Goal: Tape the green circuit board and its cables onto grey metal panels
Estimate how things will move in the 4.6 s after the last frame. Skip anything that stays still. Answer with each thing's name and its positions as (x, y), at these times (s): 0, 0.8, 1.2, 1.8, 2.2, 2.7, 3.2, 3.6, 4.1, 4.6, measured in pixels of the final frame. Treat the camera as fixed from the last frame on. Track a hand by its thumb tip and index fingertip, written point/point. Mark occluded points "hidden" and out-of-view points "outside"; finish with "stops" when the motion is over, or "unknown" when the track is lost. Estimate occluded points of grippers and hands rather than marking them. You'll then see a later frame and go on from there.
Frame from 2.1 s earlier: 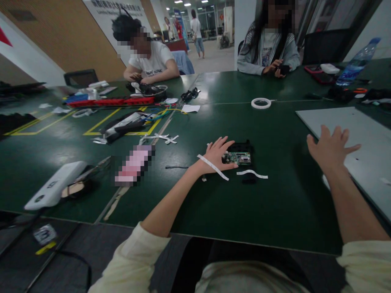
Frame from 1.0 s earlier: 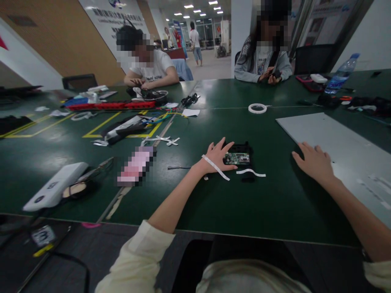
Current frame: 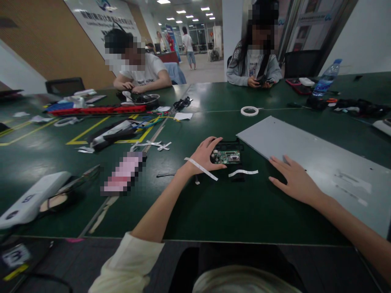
grey metal panel: (310, 163) (281, 163) (250, 168) stops
green circuit board in black bracket with cables: (227, 156) (226, 146) (232, 155) (239, 160) (242, 161) stops
white tape strip: (244, 172) (245, 160) (250, 170) (255, 175) stops
white tape strip: (202, 168) (199, 165) (209, 172) (218, 173) stops
left hand: (225, 168)/(222, 138) (225, 161)/(218, 129) (231, 168)/(226, 137) (240, 172)/(234, 142) stops
right hand: (272, 180)/(269, 159) (263, 203)/(248, 180) (249, 224)/(230, 202) (212, 265)/(213, 258) (205, 258)/(206, 257) (207, 255)/(207, 256) (206, 254)/(208, 255) (206, 247)/(204, 248) (264, 160)/(262, 164) (260, 176)/(262, 177)

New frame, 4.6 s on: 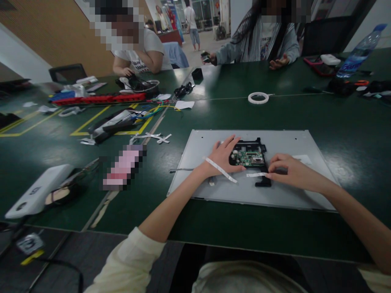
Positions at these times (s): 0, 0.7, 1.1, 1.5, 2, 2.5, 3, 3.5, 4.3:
white tape strip: (263, 174) (260, 167) (265, 174) (267, 170) (268, 173) (266, 174) (265, 174) (255, 175) hidden
white tape strip: (221, 169) (221, 173) (234, 184) (243, 184) (246, 189) (248, 192) (242, 187) (236, 188) (234, 186)
left hand: (246, 170)/(241, 138) (247, 158)/(248, 137) (265, 177)/(260, 181) (264, 169)/(256, 178) (261, 172)/(254, 180) (259, 173)/(253, 178) (256, 174)/(247, 178) (248, 172)/(242, 174) (245, 175)/(243, 177)
right hand: (268, 177)/(270, 178) (268, 171)/(265, 173) (267, 174)/(267, 177) (272, 172)/(274, 175) (273, 169)/(273, 174) (272, 172)/(276, 174) (276, 170)/(282, 169) (261, 179)/(259, 179) (250, 191)/(249, 192)

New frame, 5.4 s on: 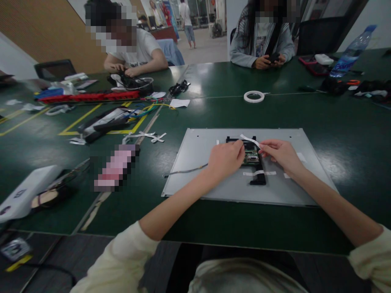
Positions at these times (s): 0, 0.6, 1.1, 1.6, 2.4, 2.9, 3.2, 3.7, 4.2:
left hand: (243, 149)/(240, 151) (245, 144)/(250, 140) (245, 144)/(250, 140) (245, 144)/(249, 138) (245, 144)/(245, 143) (245, 145)/(246, 139) (245, 145)/(246, 138) (218, 130)/(220, 130) (214, 143)/(217, 144)
right hand: (260, 146)/(259, 146) (261, 149)/(259, 144) (264, 151)/(261, 148) (261, 152)/(261, 150) (266, 155)/(266, 151) (268, 153)/(263, 152) (267, 155)/(262, 156) (268, 152)/(264, 152) (260, 158)/(254, 156)

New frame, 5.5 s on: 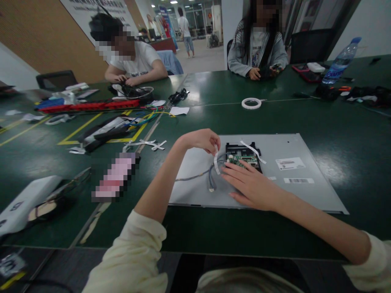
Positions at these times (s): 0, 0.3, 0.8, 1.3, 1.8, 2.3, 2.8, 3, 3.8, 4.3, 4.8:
left hand: (214, 153)/(220, 151) (217, 155)/(222, 153) (216, 153)/(221, 151) (216, 153)/(221, 151) (220, 150)/(223, 153) (219, 149)/(219, 149) (217, 143)/(217, 144) (220, 153)/(221, 154) (222, 159)/(222, 157) (219, 159)/(221, 157) (224, 154)/(220, 156)
right hand: (231, 195)/(222, 178) (221, 201)/(209, 191) (214, 192)/(212, 171) (215, 191)/(214, 171) (216, 190)/(213, 171) (217, 189)/(214, 173) (218, 189)/(215, 175) (219, 188)/(216, 177) (221, 188)/(217, 182) (219, 192)/(216, 190) (218, 194)/(215, 192)

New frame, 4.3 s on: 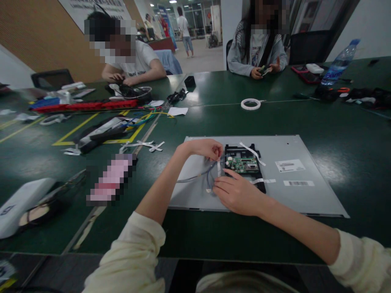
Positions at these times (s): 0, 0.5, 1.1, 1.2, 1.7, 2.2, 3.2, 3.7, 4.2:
left hand: (218, 161)/(220, 159) (223, 156)/(219, 158) (225, 149)/(218, 156) (224, 148)/(217, 155) (221, 147)/(218, 156) (218, 144)/(216, 154) stops
right hand: (219, 195)/(215, 193) (217, 198)/(214, 195) (218, 204)/(217, 201) (218, 208)/(217, 205) (219, 212)/(207, 197) (217, 211)/(207, 199) (264, 151)/(252, 147) (267, 157)/(251, 153) (263, 159)/(250, 152)

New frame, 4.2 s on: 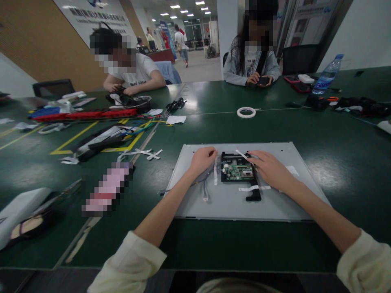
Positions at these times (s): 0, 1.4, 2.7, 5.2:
grey metal panel: (241, 178) (262, 176) (292, 169) hidden
green circuit board in black bracket with cables: (238, 171) (255, 167) (278, 156) hidden
white tape strip: (254, 187) (271, 183) hidden hidden
white tape strip: (244, 157) (264, 156) (289, 150) hidden
white tape strip: (216, 172) (232, 164) (257, 150) hidden
left hand: (217, 152)/(213, 159) (193, 155)/(196, 153) (197, 159)/(200, 155) (202, 161)/(205, 158)
right hand: (259, 167)/(246, 160) (278, 165)/(272, 152) (272, 191)/(273, 169) unknown

